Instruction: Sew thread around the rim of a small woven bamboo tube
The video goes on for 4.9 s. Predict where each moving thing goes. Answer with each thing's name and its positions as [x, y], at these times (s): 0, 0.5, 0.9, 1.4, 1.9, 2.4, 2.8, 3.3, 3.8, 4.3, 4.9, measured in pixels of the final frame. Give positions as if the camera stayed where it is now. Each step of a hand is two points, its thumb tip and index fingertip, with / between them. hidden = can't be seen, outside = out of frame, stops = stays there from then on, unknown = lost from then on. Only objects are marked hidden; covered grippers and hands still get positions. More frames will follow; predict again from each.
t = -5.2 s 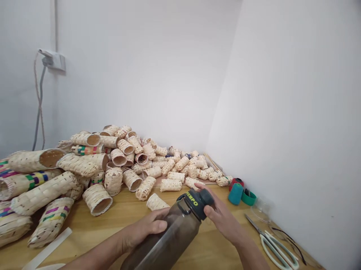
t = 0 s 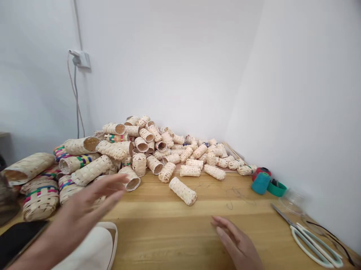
small woven bamboo tube: [183, 191] [182, 190] [182, 188] [185, 187] [188, 192] [180, 189] [180, 189] [180, 190] [180, 189] [180, 194] [179, 197]
needle with thin dark thread: [236, 198] [236, 198] [236, 198] [236, 198] [236, 198] [229, 200] [227, 196] [194, 182] [192, 186] [193, 185] [191, 191]
left hand: [136, 191]/[137, 180] [175, 178]/[172, 176] [176, 177]/[172, 180] [183, 183]/[183, 183] [186, 189]/[191, 187] [182, 180]/[183, 181] [180, 180]/[182, 180] [179, 179]/[182, 180] [181, 179]/[183, 182] [184, 186]/[186, 189] [185, 192]/[185, 195]
right hand: [217, 227]/[211, 218] [187, 197]/[188, 187] [185, 201]/[187, 185] [197, 189]/[198, 180] [193, 193]/[191, 193] [229, 197]/[226, 199] [226, 204]/[229, 211] [196, 182]/[191, 179] [191, 186]/[187, 185] [199, 185]/[192, 184] [197, 188]/[189, 190]

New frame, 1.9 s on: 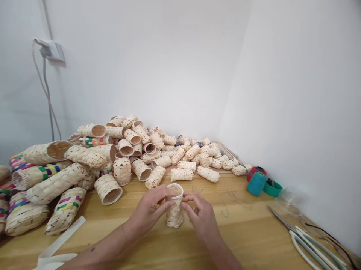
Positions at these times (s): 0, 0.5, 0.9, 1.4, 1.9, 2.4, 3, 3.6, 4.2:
small woven bamboo tube: [175, 205] [165, 202] [165, 203] [164, 204] [165, 202] [164, 210] [161, 216] stops
needle with thin dark thread: [230, 202] [224, 207] [221, 202] [183, 191] [181, 195] [182, 195] [180, 202] stops
left hand: [173, 201]/[179, 197] [168, 190]/[170, 190] [166, 190]/[169, 189] [165, 189]/[169, 190] [167, 189]/[170, 191] [171, 198]/[174, 201] [171, 206]/[172, 209] [171, 207]/[173, 209] [171, 209]/[173, 211]
right hand: [182, 204]/[180, 204] [224, 205]/[220, 207] [221, 213]/[223, 220] [184, 192]/[179, 188] [180, 196]/[174, 195] [188, 195]/[180, 194] [186, 199]/[177, 202] [186, 199]/[176, 203] [184, 201]/[177, 206]

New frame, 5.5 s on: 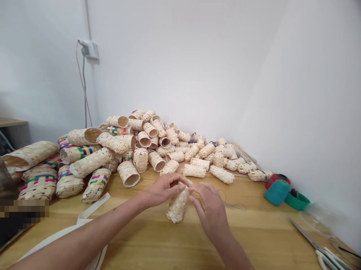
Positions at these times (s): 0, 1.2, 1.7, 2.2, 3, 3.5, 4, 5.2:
small woven bamboo tube: [178, 204] [177, 203] [183, 208] [192, 197] [196, 210] [166, 225] [182, 220] [182, 220]
needle with thin dark thread: [191, 192] hidden hidden [203, 221] [216, 207] [198, 187] [196, 198] [196, 208]
left hand: [187, 187]/[189, 188] [184, 187]/[184, 188] [189, 199]/[191, 200] [191, 206]/[194, 208] [198, 223]/[196, 223] [190, 194]/[188, 201] [196, 192]/[198, 189] [201, 198]/[196, 208]

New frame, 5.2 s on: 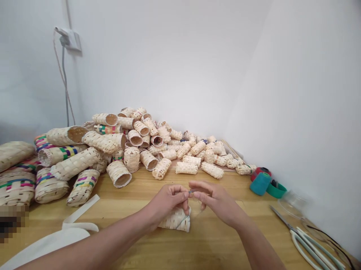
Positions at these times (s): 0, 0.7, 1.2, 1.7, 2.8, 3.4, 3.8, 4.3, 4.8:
needle with thin dark thread: [188, 202] [190, 203] [195, 207] [198, 202] [187, 197] [187, 201] stops
left hand: [193, 193]/[189, 202] [194, 192]/[190, 200] [192, 193]/[189, 199] [191, 194]/[189, 198] [187, 189]/[187, 181] [187, 192]/[186, 181] [186, 191]/[186, 181] [186, 188]/[185, 180] [186, 192]/[185, 196]
right hand: [194, 192]/[187, 187] [195, 189]/[195, 196] [203, 181]/[202, 191] [217, 173]/[216, 183] [195, 188]/[190, 186] [190, 191]/[186, 186] [189, 193]/[183, 194] [190, 193]/[187, 198] [190, 193]/[187, 196]

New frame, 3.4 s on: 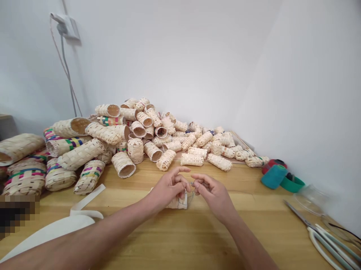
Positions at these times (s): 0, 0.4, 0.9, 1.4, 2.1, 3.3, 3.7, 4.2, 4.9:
left hand: [191, 184]/[191, 173] [190, 183]/[190, 172] [190, 180]/[189, 172] [190, 184]/[189, 188] [188, 184]/[187, 190] [188, 185]/[189, 188] [186, 182]/[186, 186] [187, 185]/[188, 188] [188, 180]/[186, 182]
right hand: [194, 183]/[190, 178] [193, 185]/[187, 186] [195, 185]/[191, 190] [195, 185]/[191, 189] [198, 184]/[195, 186] [194, 187]/[189, 188] [197, 186]/[192, 187] [195, 185]/[192, 188] [201, 181]/[197, 173]

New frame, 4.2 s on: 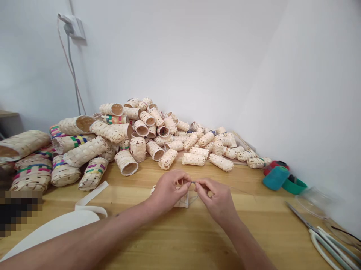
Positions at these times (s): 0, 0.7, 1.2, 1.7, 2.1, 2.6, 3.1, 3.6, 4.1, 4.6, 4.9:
needle with thin dark thread: [193, 195] [194, 191] [194, 190] [198, 194] [202, 192] [202, 202] [204, 201] [203, 202] [199, 201] [195, 198] [194, 198]
left hand: [189, 184]/[190, 187] [190, 179]/[188, 181] [193, 178]/[193, 178] [198, 184]/[190, 189] [198, 183]/[190, 188] [198, 183]/[191, 188] [198, 184]/[191, 188] [198, 183]/[191, 188] [198, 183]/[191, 187] [197, 181]/[191, 186] [196, 181]/[191, 189]
right hand: [197, 184]/[194, 187] [203, 180]/[199, 173] [200, 180]/[197, 169] [218, 177]/[213, 170] [267, 202]/[261, 204] [249, 190]/[250, 199] [271, 201]/[271, 207] [262, 202]/[267, 209] [215, 183]/[216, 188] [201, 188]/[197, 189] [200, 188]/[196, 189]

